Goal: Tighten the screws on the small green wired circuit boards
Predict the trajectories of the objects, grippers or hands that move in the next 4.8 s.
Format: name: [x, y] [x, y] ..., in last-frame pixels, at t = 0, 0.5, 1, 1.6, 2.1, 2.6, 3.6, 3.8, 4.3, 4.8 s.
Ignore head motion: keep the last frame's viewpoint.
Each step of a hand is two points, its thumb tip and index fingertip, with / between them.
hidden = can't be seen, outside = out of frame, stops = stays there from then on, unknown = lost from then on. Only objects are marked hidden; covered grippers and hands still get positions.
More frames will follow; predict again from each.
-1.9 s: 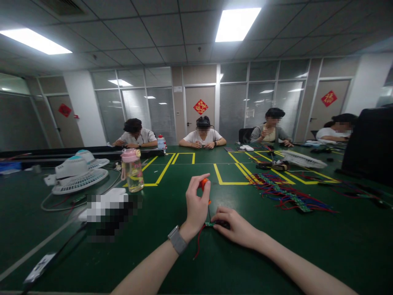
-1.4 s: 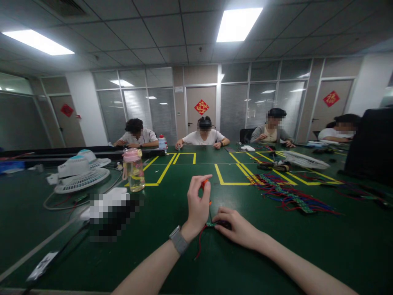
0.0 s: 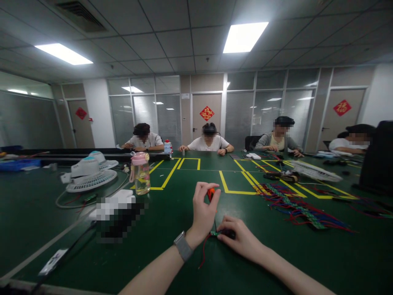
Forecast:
left hand: [217, 189]/[219, 186] [215, 188]/[222, 182] [219, 187]/[225, 180] [217, 188]/[222, 184] [217, 186]/[219, 183] [214, 184]/[218, 181] [218, 188]/[221, 182] [217, 186]/[223, 183] [218, 187]/[223, 179] [221, 190]/[223, 184]

